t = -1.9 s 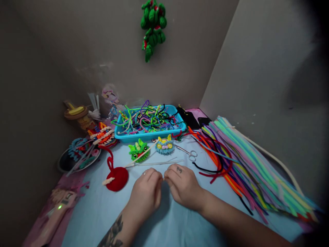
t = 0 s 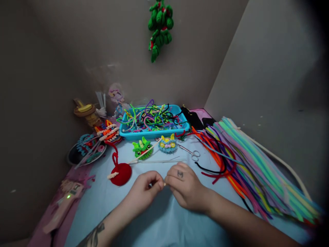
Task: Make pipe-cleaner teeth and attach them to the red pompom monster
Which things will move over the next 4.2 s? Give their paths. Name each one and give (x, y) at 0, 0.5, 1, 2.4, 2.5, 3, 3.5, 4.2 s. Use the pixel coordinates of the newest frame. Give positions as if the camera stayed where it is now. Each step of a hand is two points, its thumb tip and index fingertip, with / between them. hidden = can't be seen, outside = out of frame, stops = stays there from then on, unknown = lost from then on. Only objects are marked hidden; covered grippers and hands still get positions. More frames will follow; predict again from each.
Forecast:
cream pipe cleaner: (164, 184) (166, 192) (159, 178) (159, 175) (160, 176) (162, 176) (162, 169) (156, 164)
left hand: (165, 183)/(161, 190) (156, 196)/(167, 196) (158, 178)/(158, 186) (156, 178)/(158, 174) (156, 178)/(157, 178) (158, 178)/(160, 179) (159, 168)/(160, 173) (159, 167)/(159, 164)
right hand: (172, 184)/(167, 188) (170, 197)/(171, 197) (170, 182)/(165, 176) (173, 174)/(168, 175) (174, 173)/(171, 176) (176, 169)/(173, 174) (190, 148)/(187, 147) (197, 153)/(189, 153)

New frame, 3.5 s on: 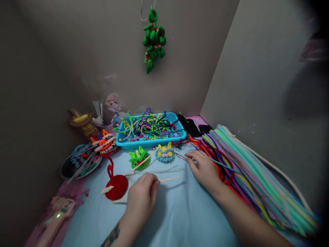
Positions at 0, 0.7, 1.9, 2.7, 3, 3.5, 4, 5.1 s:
cream pipe cleaner: (159, 181) (153, 176) (165, 183) (162, 184) (161, 186) (162, 189) (163, 184) (164, 184)
translucent glue stick: (154, 172) hidden (148, 181) (141, 189) (142, 187) (147, 189) (150, 178) (151, 180)
left hand: (156, 181)/(157, 185) (156, 179)/(156, 176) (156, 188)/(167, 186) (163, 186)/(166, 186) (160, 187)/(165, 188) (158, 189)/(165, 191) (161, 185)/(164, 191) (162, 187)/(166, 187)
right hand: (187, 157)/(184, 157) (194, 162)/(187, 162) (168, 187)/(163, 184) (171, 185)/(161, 185) (173, 189)/(161, 186) (169, 193)/(162, 187) (169, 188)/(162, 187) (168, 183)/(164, 185)

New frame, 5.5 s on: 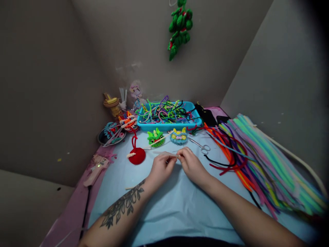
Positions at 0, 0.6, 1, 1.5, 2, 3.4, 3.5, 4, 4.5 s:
right hand: (180, 156)/(177, 157) (180, 156)/(176, 157) (180, 156)/(178, 158) (181, 158)/(183, 163) (181, 159)/(178, 156) (181, 159)/(179, 162) (180, 159)/(179, 162) (181, 156)/(180, 157) (182, 156)/(180, 156)

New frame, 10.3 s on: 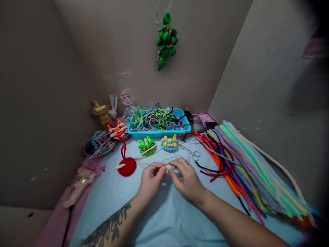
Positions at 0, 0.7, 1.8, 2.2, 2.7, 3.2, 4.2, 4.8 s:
cream pipe cleaner: (168, 167) (170, 166) (162, 178) (161, 179) (159, 181) (166, 173) (167, 165) (164, 170)
right hand: (172, 170)/(168, 166) (173, 167)/(171, 169) (173, 167)/(172, 173) (173, 168)/(170, 171) (171, 169)/(170, 170) (170, 171)/(169, 173) (173, 166)/(172, 169) (170, 174)/(163, 168)

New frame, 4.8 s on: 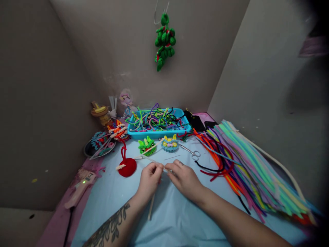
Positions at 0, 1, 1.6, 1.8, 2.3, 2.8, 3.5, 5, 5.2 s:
right hand: (170, 173)/(164, 168) (169, 171)/(168, 171) (171, 170)/(170, 168) (172, 170)/(171, 172) (171, 171)/(170, 174) (170, 168)/(170, 172) (173, 168)/(175, 177) (173, 166)/(172, 169) (173, 166)/(173, 171)

